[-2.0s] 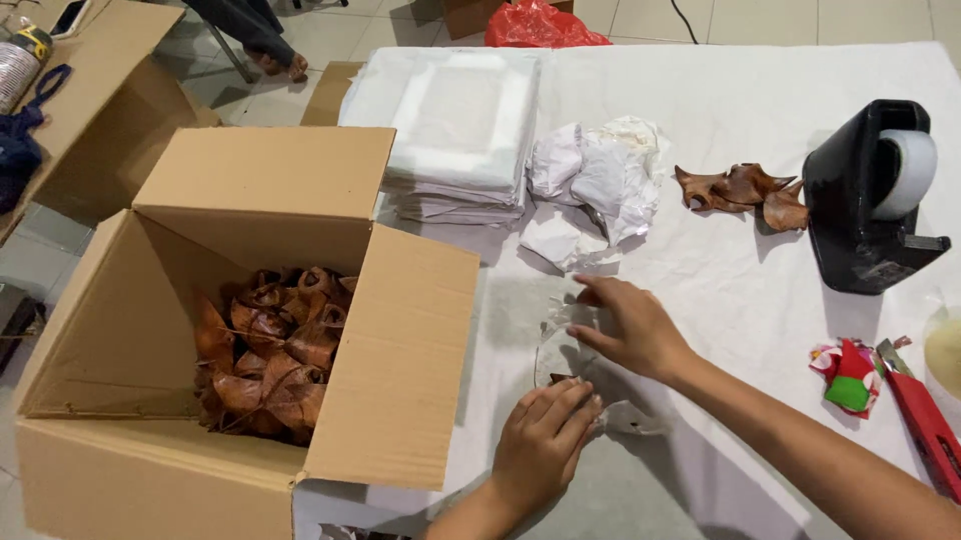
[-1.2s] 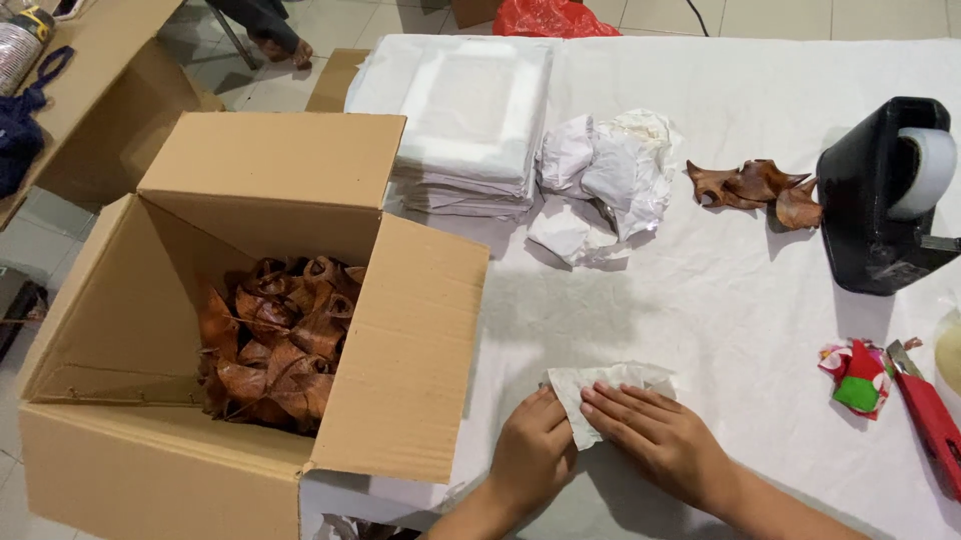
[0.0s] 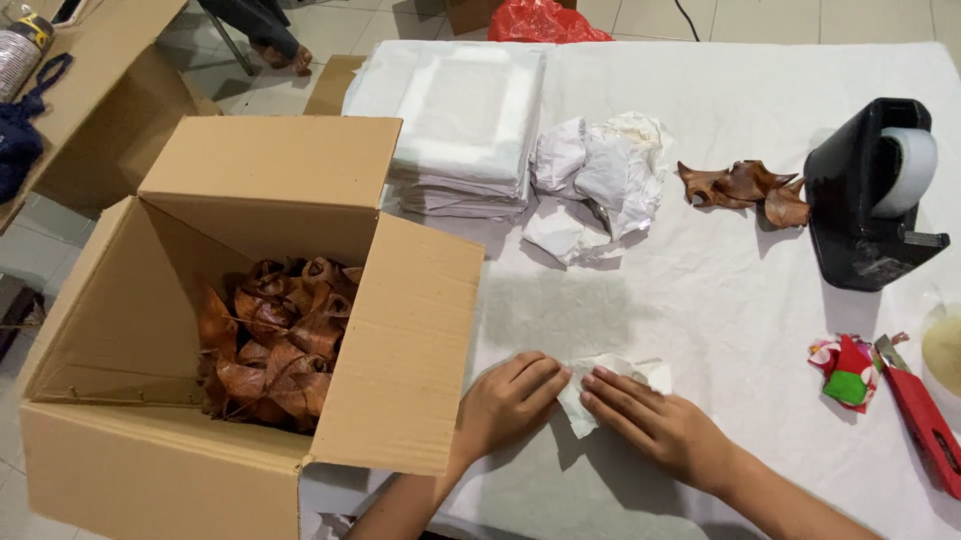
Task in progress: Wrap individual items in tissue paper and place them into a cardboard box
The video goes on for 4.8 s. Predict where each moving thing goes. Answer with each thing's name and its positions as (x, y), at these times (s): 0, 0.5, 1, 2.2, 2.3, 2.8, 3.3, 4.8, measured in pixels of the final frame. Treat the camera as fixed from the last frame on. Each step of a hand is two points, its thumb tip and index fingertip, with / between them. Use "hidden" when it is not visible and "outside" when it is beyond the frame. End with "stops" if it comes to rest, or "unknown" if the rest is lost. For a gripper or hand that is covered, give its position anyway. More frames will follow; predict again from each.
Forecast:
white tissue-wrapped bundle: (608, 384) (595, 392) (600, 404) (586, 372) (582, 368) (613, 401) (602, 408) (592, 396)
left hand: (553, 385)/(565, 372) (562, 388)/(569, 378) (562, 383)/(570, 353) (542, 366)/(535, 345) (536, 367)/(529, 346) (588, 438)/(586, 413) (611, 471)/(620, 463) (592, 448)/(611, 442)
right hand: (616, 424)/(585, 397) (617, 383)/(596, 369) (605, 391)/(588, 371) (651, 413)/(676, 371) (639, 446)/(663, 397) (653, 387)/(600, 372) (616, 384)/(590, 374) (596, 389)/(575, 365)

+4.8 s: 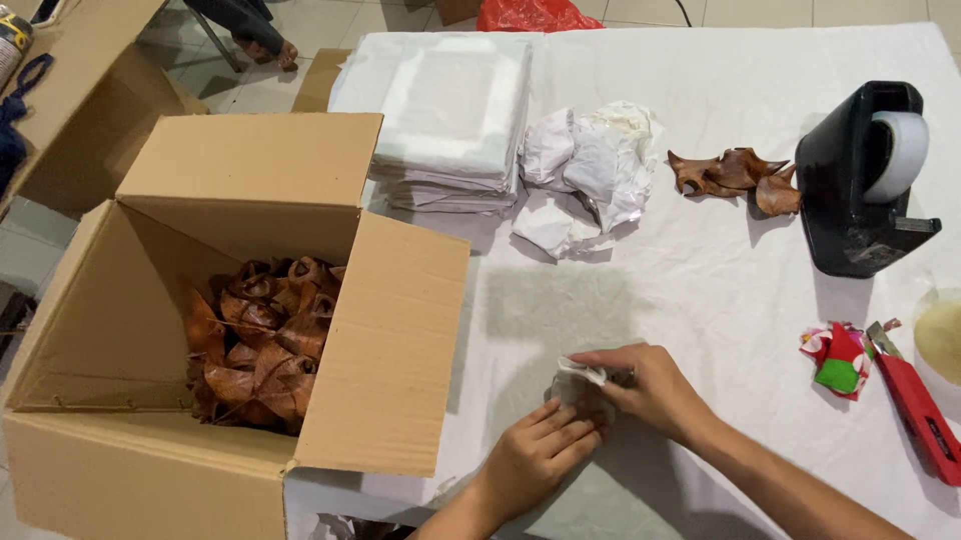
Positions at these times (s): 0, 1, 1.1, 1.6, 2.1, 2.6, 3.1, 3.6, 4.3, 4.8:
white tissue-wrapped bundle: (583, 390) (599, 404) (606, 404) stops
strip of clear tape: hidden hidden hidden hidden hidden (903, 208) (922, 237) (904, 230) (883, 282) (631, 387)
left hand: (582, 442)/(602, 435) (586, 435)/(596, 403) (584, 432)/(597, 404) (580, 427)/(601, 403) (571, 429)/(603, 406) (589, 424)/(607, 405) (584, 424)/(604, 404) (604, 441)/(602, 405) (596, 429)/(602, 406) (595, 430)/(593, 408)
right hand: (587, 382)/(565, 359) (650, 396)/(616, 402) (654, 377)/(626, 378) (611, 399)/(611, 392) (734, 336)/(718, 334) (935, 186)/(960, 182) (945, 232)/outside (905, 236)/(910, 252) (895, 283)/(899, 276) (615, 402)/(642, 401)

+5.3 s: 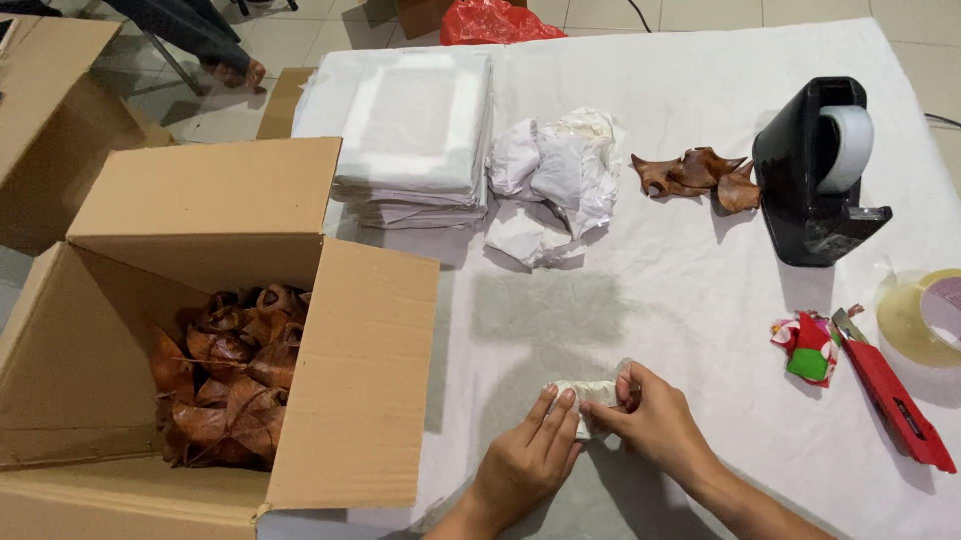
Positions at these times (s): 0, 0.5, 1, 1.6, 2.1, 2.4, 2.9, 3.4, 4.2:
white tissue-wrapped bundle: (586, 405) (587, 402) (574, 376) (563, 364) (557, 377) (559, 399) (565, 360) (627, 201) (592, 133)
left hand: (581, 441)/(577, 410) (578, 437)/(575, 403) (555, 410)/(557, 378) (537, 392)/(553, 367) (533, 399)/(543, 365) (555, 432)/(532, 359) (510, 415)/(488, 357) (523, 429)/(506, 367) (536, 432)/(524, 378)
right hand: (586, 406)/(627, 405) (585, 405)/(623, 407) (578, 386)/(595, 381) (569, 372)/(554, 369) (578, 378)/(566, 351) (596, 354)/(582, 349) (606, 359)/(595, 342) (661, 204)/(653, 193) (625, 190)/(621, 170)

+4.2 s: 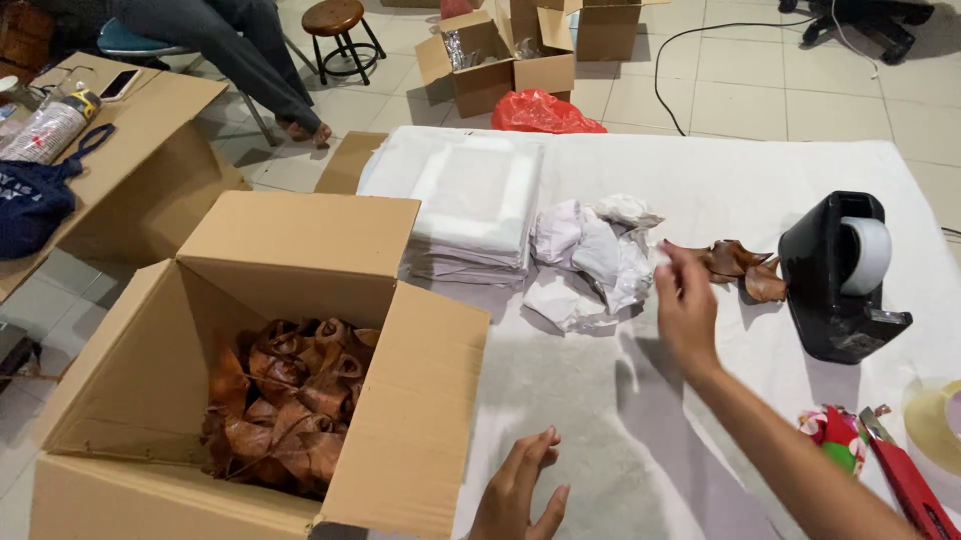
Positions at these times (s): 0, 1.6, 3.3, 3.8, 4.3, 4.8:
white tissue paper sheet: hidden outside (557, 429) (579, 466) (599, 450) (585, 458)
left hand: (562, 487)/(555, 432) outside unknown
right hand: (658, 269)/(655, 250) outside (608, 379)/(607, 388) (673, 398)/(660, 384) (566, 453)/(583, 383) (579, 418)/(584, 378)

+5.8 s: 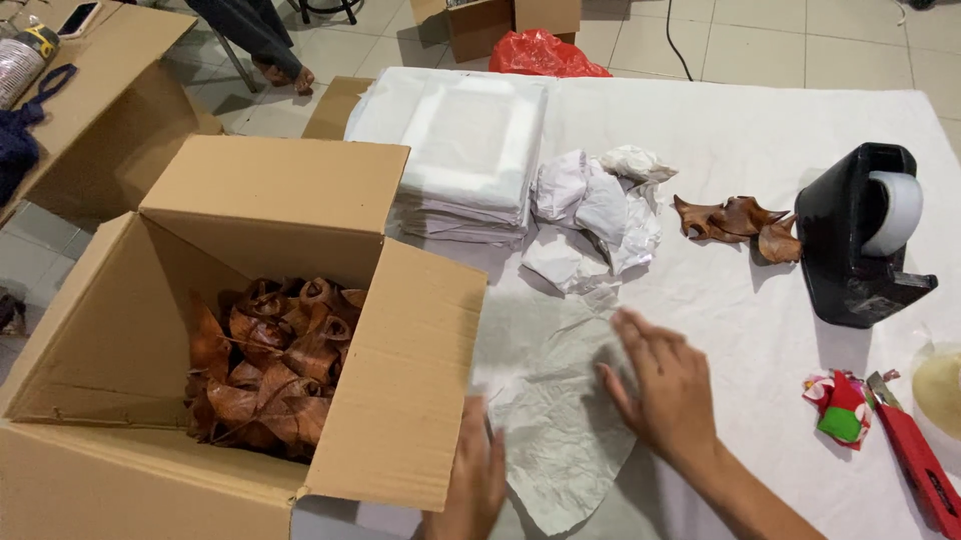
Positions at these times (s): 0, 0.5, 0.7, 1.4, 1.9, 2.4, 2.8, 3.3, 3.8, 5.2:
white tissue paper sheet: (556, 408) (567, 406) (568, 404) (566, 402) (570, 418) (574, 426) (574, 423) (583, 415) (602, 420) (594, 364)
brown wooden manta ray figurine: (778, 241) (778, 241) (778, 241) (651, 323) (576, 397) (571, 401) (574, 402) (595, 402) (595, 402) hidden
left hand: (505, 431)/(478, 396) (573, 475)/(548, 401) (574, 475)/(549, 401) (558, 469)/(550, 436) (556, 470)/(536, 439) (557, 471)/(553, 445) (517, 479)/(544, 443) (502, 482)/(525, 445) (542, 493)/(554, 457) (540, 379)/(525, 366)
right hand: (595, 373)/(611, 322) (604, 369)/(605, 316) (696, 306)/(698, 277) (679, 360)/(675, 339) (613, 419)/(604, 426) (595, 413)/(583, 393) (614, 414)/(579, 392) (594, 488)/(580, 474) (635, 509)/(617, 477) (629, 390)/(641, 397)

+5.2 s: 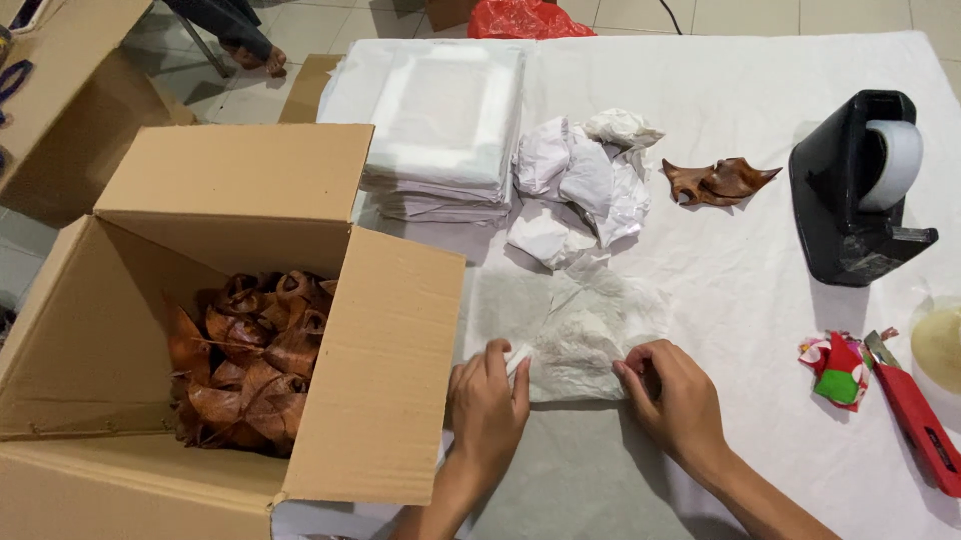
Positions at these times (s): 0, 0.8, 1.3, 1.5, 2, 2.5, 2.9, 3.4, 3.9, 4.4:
white tissue paper sheet: (583, 342) (590, 340) (589, 340) (589, 340) (590, 340) (575, 336) (568, 338) (568, 338) (570, 339) (565, 330)
left hand: (528, 361)/(512, 348) (623, 428)/(622, 366) (619, 431)/(618, 372) (618, 432)/(624, 372) (608, 407)/(610, 363) (597, 398)/(611, 357) (584, 406)/(595, 353) (567, 359)/(559, 352) (553, 345)/(543, 337) (589, 395)/(587, 349)
right hand: (620, 365)/(632, 372) (658, 335)/(686, 315) (632, 341)/(646, 353) (622, 342)/(623, 336) (642, 356)/(668, 386) (629, 379)/(628, 386) (643, 403)/(604, 390) (612, 423)/(593, 403) stops

